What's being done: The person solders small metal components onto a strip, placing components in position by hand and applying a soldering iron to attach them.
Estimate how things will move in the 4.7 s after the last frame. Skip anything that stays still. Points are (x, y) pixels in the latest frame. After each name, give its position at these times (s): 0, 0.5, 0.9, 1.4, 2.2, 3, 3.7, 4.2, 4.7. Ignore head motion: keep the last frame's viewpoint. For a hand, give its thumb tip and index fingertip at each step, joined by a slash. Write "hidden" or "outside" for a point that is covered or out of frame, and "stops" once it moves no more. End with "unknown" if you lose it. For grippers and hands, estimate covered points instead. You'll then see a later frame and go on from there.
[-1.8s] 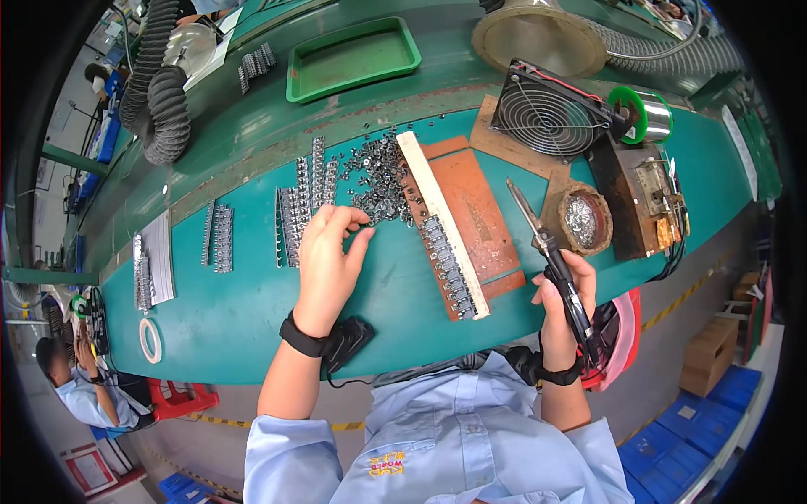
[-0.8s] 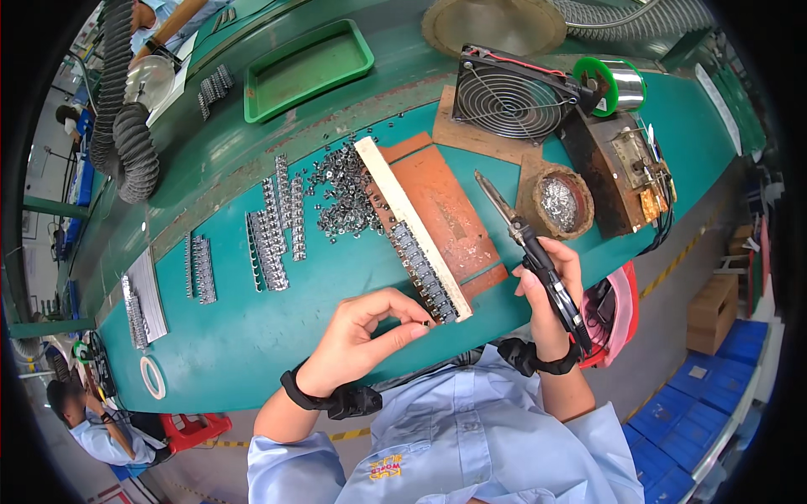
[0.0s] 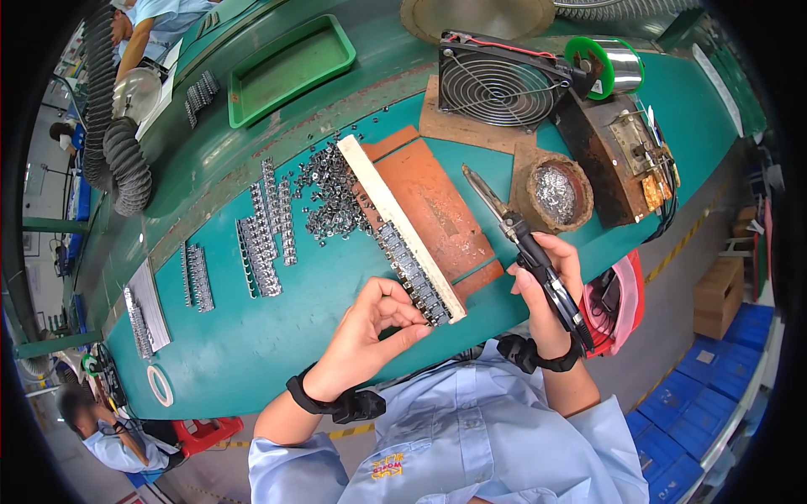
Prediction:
black soldering iron: (530, 249) (529, 252) (529, 254) (468, 309) (469, 321) (530, 261) (525, 263) stops
small black metal component: (430, 326) (432, 325) (425, 328) (439, 357) (447, 367) (435, 327) (432, 327) (430, 327) (425, 326)
left hand: (420, 332)/(408, 303) (423, 330)/(405, 307) (419, 336)/(401, 316) (430, 362)/(408, 365) (437, 373)/(411, 382) (425, 332)/(408, 310) unknown

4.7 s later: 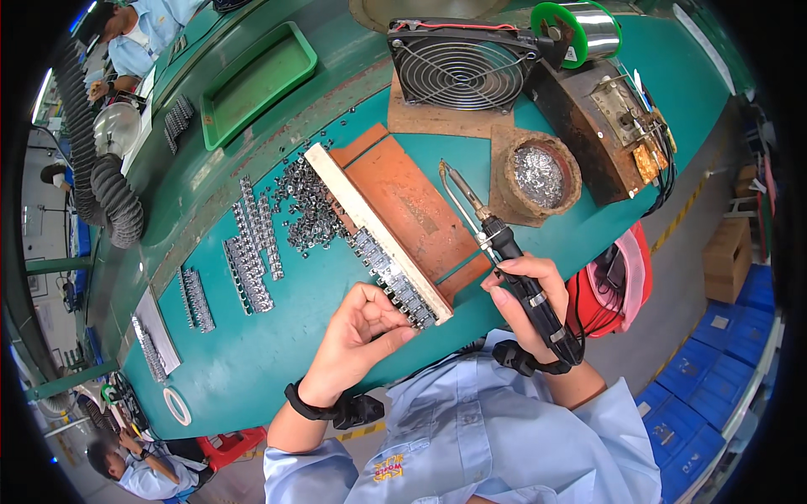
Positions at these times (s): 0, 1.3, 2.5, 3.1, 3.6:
black soldering iron: (509, 256) (450, 332) (489, 299) (503, 271) (503, 273)
small black metal component: (416, 328) (426, 375) hidden (422, 329) (422, 328)
left hand: (406, 334)/(389, 308) (421, 377)/(408, 383) (418, 348)/(419, 347) (413, 332)/(418, 335) (413, 329)/(416, 337)
right hand: (495, 291)/(506, 266) (434, 369)/(437, 351) (469, 339)/(482, 316) (484, 305)/(496, 284) (489, 307)/(499, 286)

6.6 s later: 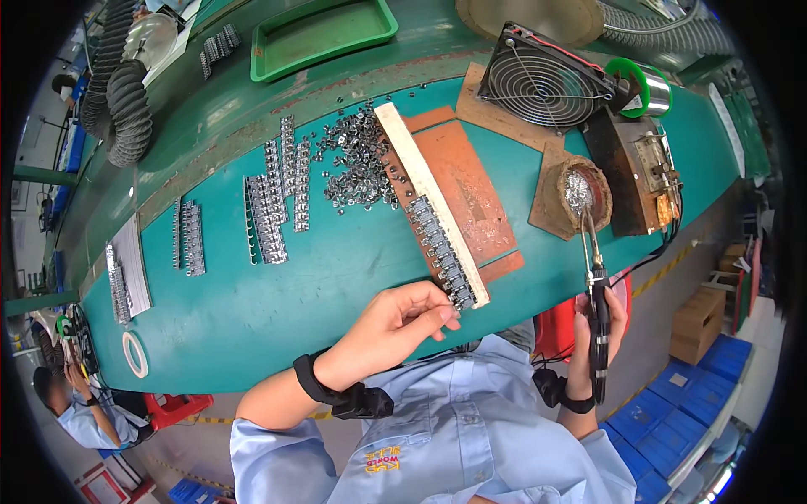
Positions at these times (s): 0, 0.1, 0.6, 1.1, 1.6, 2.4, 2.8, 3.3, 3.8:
black soldering iron: (598, 297) (608, 301) (543, 277) (520, 262) (501, 265) (518, 281) (522, 275) (524, 273) (527, 270)
metal component strip: (441, 252) (441, 252) (445, 254) (460, 236) (455, 226) (447, 227) (443, 227) (442, 213) (443, 207)
left hand: (450, 313)/(451, 318) (449, 312)/(451, 316) (455, 326)/(451, 310) (464, 309)/(458, 284) (446, 297)/(442, 279) (433, 282)/(420, 256) (447, 283)/(428, 245) (449, 272)/(424, 221) (450, 262)/(425, 211)
right hand: (582, 322)/(604, 293) (584, 322)/(611, 294) (509, 313)/(529, 290) (485, 291)/(500, 277) (478, 285)/(492, 248) (498, 297)/(517, 269) (504, 297)/(521, 278) (510, 296)/(526, 276) (510, 294)/(525, 273)

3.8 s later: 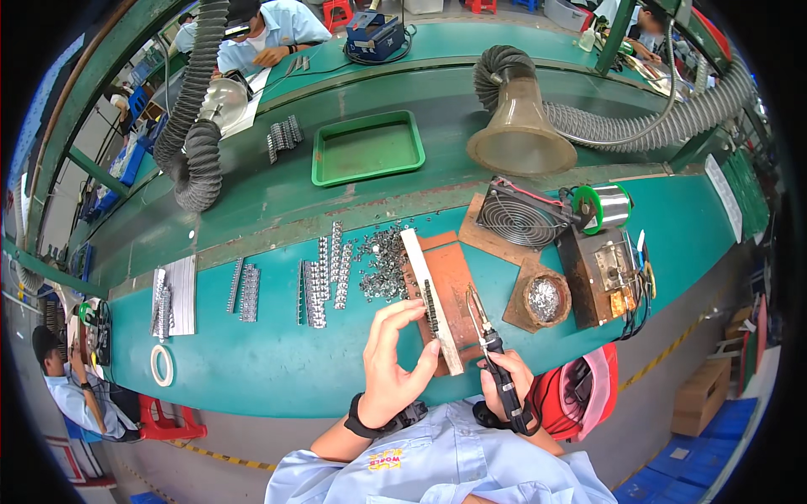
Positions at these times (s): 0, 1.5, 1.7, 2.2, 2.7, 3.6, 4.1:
metal component strip: (430, 309) (262, 295) stops
metal component strip: (301, 292) (301, 292) (289, 295) (352, 324) (404, 300) (429, 326) (430, 326)
left hand: (434, 341)/(421, 309) (302, 298)/(293, 290) (295, 298)/(290, 296) (349, 328)/(347, 311) (402, 304)/(399, 286) (429, 327)/(419, 326) (431, 326)/(418, 326)

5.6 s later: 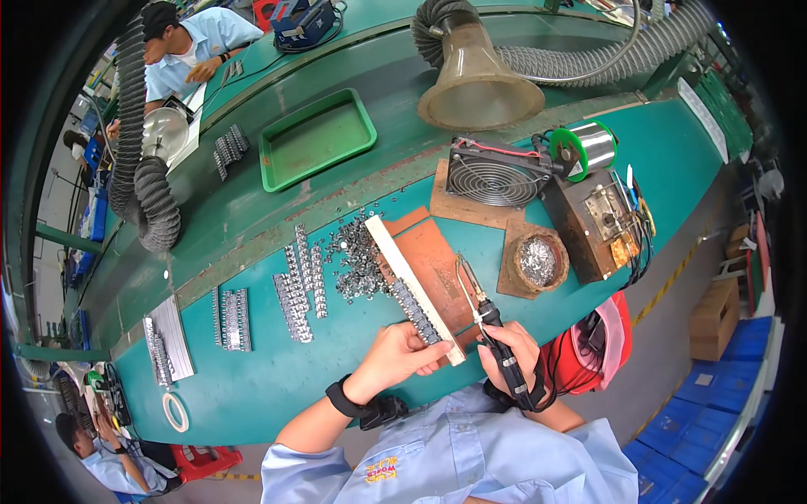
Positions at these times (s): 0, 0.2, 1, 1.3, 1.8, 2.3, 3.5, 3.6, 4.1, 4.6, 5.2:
black soldering iron: (493, 328) (497, 326) (498, 326) (497, 322) (496, 319) (499, 315) (505, 315) (504, 313) (497, 322) (500, 323) (480, 280)
small black metal component: hidden hidden hidden hidden hidden hidden hidden hidden hidden (381, 289) (393, 301)
left hand: (448, 348)/(441, 348) (423, 349)/(404, 322) (439, 349)/(411, 293) (454, 369)/(427, 318) (463, 383)/(444, 339) (371, 256)/(361, 219) (378, 277)/(371, 273) (376, 280)/(370, 276) (366, 282)/(360, 278) (377, 297)/(382, 284) (385, 304)/(392, 297)
right hand: (480, 346)/(488, 328) (482, 345)/(493, 327) (483, 342)/(494, 325) (484, 339)/(494, 322) (483, 336)/(494, 318) (490, 332)/(498, 317) (494, 328)/(501, 315) (492, 329)/(500, 316) (489, 339)/(496, 325) (492, 348)/(500, 324) (473, 307)/(477, 281)

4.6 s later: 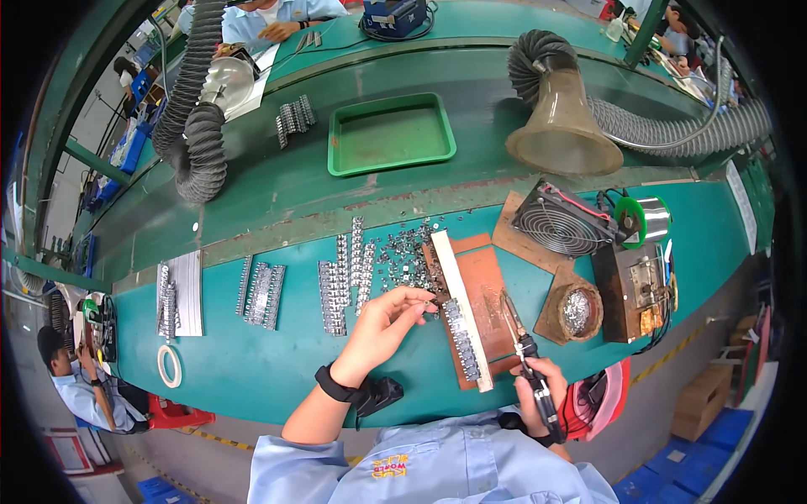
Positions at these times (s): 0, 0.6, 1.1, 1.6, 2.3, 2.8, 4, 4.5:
black soldering iron: (530, 360) (525, 318) stops
left hand: (424, 310)/(430, 298) (429, 318)/(436, 313) (431, 315)/(436, 310) (433, 314)/(433, 306) (431, 314)/(431, 306) (431, 313)/(430, 306) (430, 316)/(433, 316) (429, 315)/(432, 318)
right hand: (516, 382)/(530, 361) (513, 341)/(523, 319) (514, 338)/(524, 315) (513, 339)/(521, 315) stops

